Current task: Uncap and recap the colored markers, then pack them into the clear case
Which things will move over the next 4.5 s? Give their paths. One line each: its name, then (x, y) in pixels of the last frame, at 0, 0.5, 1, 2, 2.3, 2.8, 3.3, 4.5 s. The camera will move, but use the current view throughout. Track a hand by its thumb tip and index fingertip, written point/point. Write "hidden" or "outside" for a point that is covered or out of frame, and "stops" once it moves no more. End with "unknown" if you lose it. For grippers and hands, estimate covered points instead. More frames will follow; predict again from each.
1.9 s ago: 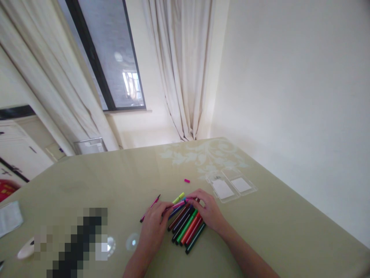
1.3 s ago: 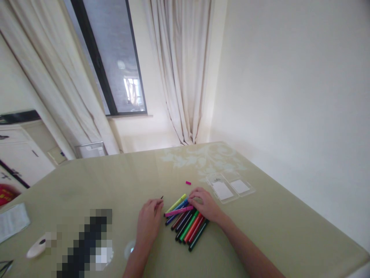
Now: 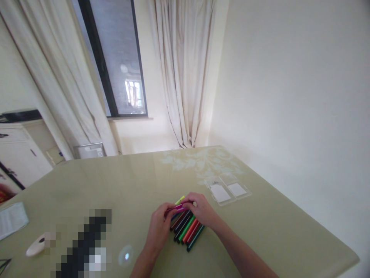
clear plastic marker case: (227, 191) (227, 191) (227, 191) (227, 191) (227, 191) (227, 191) (227, 191) (204, 199)
dark green marker: (196, 238) (196, 238) (196, 238) (196, 238) (196, 238) (195, 240) (197, 225) (167, 210)
red marker: (194, 233) (194, 233) (194, 233) (194, 233) (194, 233) (191, 233) (198, 217) (168, 204)
bright green marker: (186, 229) (186, 229) (186, 229) (186, 229) (186, 229) (185, 230) (194, 213) hidden
magenta marker: (175, 207) (177, 207) (179, 207) (179, 203) (182, 206) (183, 206) (176, 212) hidden
yellow marker: (179, 201) (179, 201) (179, 201) (179, 201) (179, 201) (182, 199) (174, 205) (152, 193)
left hand: (175, 207)/(179, 209) (176, 207)/(178, 206) (178, 213)/(182, 213) (172, 209)/(173, 206) (175, 210)/(176, 209) (178, 212)/(179, 201) (200, 225)/(191, 205) (171, 206)/(164, 192)
right hand: (184, 202)/(180, 205) (186, 203)/(183, 200) (181, 208)/(178, 208) (188, 199)/(184, 199) (191, 199)/(187, 199) (187, 202)/(185, 194) (201, 194)/(195, 189) (207, 203)/(203, 197)

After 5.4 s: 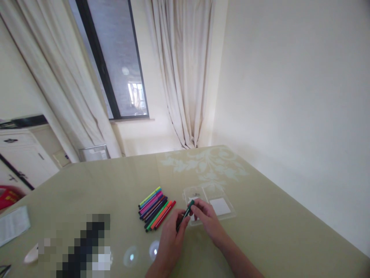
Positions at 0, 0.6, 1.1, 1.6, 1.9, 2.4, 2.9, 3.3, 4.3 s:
dark green marker: (186, 215) (198, 199) (190, 205) (189, 207) stops
red marker: (165, 215) (165, 215) (165, 215) (165, 215) (165, 215) (173, 207) (189, 204) (200, 201) (191, 207)
left hand: (187, 215)/(188, 215) (193, 226)/(195, 217) (187, 226)/(195, 220) (188, 223)/(194, 221) (166, 213)/(167, 212) (170, 211)/(170, 214) (187, 216)/(187, 213) (190, 225)/(193, 213) (188, 227)/(195, 216)
right hand: (191, 205)/(190, 209) (199, 187)/(198, 184) (190, 196)/(188, 192) (192, 206)/(185, 204) (193, 208)/(186, 201) (190, 204)/(186, 201) (189, 201)/(187, 203) (199, 193)/(196, 191) (192, 208)/(189, 208)

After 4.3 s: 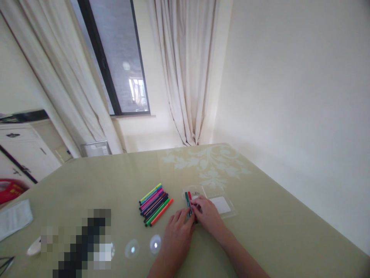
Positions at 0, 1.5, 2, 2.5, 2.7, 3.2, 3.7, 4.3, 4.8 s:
black marker: (156, 211) (194, 200) (196, 204) stops
purple marker: (156, 206) (156, 206) (156, 206) (156, 206) (156, 206) (162, 202) (187, 200) (203, 200) (197, 203)
left hand: (188, 224)/(196, 214) (187, 215)/(189, 211) (189, 224)/(199, 215) (190, 224)/(200, 214) (181, 213)/(185, 206) (157, 206)/(157, 208) (178, 205)/(179, 209) (194, 224)/(201, 214) (191, 222)/(202, 213)
right hand: (193, 205)/(189, 205) (195, 194)/(191, 194) (196, 200)/(192, 199) (196, 202)/(192, 205) (196, 201)/(192, 203) (195, 202)/(190, 199) (189, 200)/(185, 204) (202, 194)/(200, 192) (198, 200)/(197, 204)

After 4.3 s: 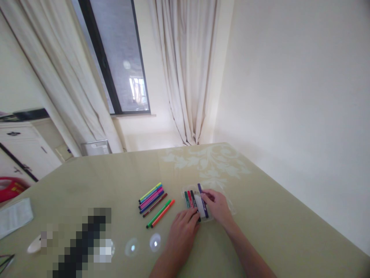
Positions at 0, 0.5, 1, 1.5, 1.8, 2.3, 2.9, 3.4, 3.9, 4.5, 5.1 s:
purple marker: (203, 200) (197, 202) stops
brown marker: (155, 205) (155, 205) (155, 205) (171, 197) (188, 202) (203, 195) (199, 203) (199, 204) (199, 204) (186, 206) (186, 206)
dark blue marker: (152, 203) (152, 203) (152, 203) (152, 203) (152, 203) (152, 203) (152, 203) (152, 203) (152, 203) (155, 198) (177, 197)
left hand: (194, 223)/(201, 213) (191, 222)/(202, 213) (168, 206)/(172, 203) (167, 202)/(169, 203) (184, 210)/(187, 207) (195, 222)/(199, 208) (193, 225)/(204, 214) (194, 225)/(205, 216) (195, 224)/(204, 214) (149, 206)/(148, 204) (171, 202)/(174, 203)
right hand: (201, 193)/(200, 192) (198, 200)/(197, 204) (199, 196)/(198, 201) (194, 198)/(191, 201) (189, 199)/(185, 201) (202, 188)/(198, 188) (198, 199)/(198, 202) (200, 201)/(200, 205) (200, 201)/(200, 205) (200, 196)/(199, 200) (191, 202)/(189, 202)

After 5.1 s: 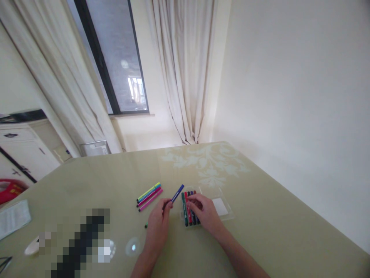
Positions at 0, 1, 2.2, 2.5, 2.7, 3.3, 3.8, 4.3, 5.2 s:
clear plastic marker case: (206, 205) (204, 207) (195, 205) (192, 205) stops
dark blue marker: (176, 196) (199, 203) (188, 202) stops
orange marker: (161, 212) (161, 212) (164, 204) (164, 203) (165, 209) (160, 240) (160, 216) (178, 216) (180, 216)
bright green marker: (158, 213) (158, 213) (160, 204) (161, 201) (151, 213) stops
left hand: (170, 202)/(172, 203) (194, 223)/(203, 213) (170, 206)/(171, 207) (160, 205)/(159, 209) (159, 203)/(160, 208) (163, 216)/(162, 216) (157, 215)/(160, 215) (174, 204)/(172, 194) (176, 202)/(175, 204)
right hand: (189, 201)/(187, 201) (199, 198)/(196, 197) (194, 206)/(188, 202) (192, 204)/(186, 200) (190, 201)/(185, 199) (189, 204)/(185, 203) (189, 205)/(185, 204) (182, 210)/(179, 211) (180, 221)/(177, 212)

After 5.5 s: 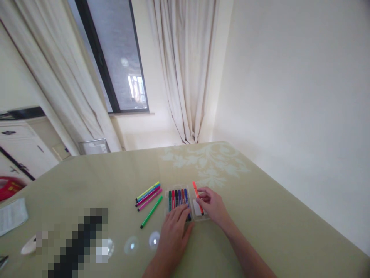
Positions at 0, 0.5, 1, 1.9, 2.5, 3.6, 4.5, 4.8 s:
orange marker: (198, 198) (194, 198) (193, 200) (194, 206) stops
bright green marker: (151, 212) (151, 212) (151, 212) (155, 203) (185, 205) (197, 203) stops
pink marker: (150, 199) (150, 199) (150, 199) (150, 199) (150, 199) (150, 199) (157, 200) (157, 201)
left hand: (190, 220)/(192, 210) (189, 225)/(199, 213) (190, 223)/(199, 218) (148, 208)/(149, 210) (184, 211)/(185, 204) (192, 223)/(201, 218) (156, 203)/(156, 203) (155, 204)/(158, 205)
right hand: (195, 198)/(195, 192) (196, 201)/(193, 199) (194, 203)/(193, 208) (196, 198)/(195, 204) (189, 198)/(186, 203) (198, 202)/(197, 207) (193, 201)/(192, 205) (192, 202)/(191, 206)

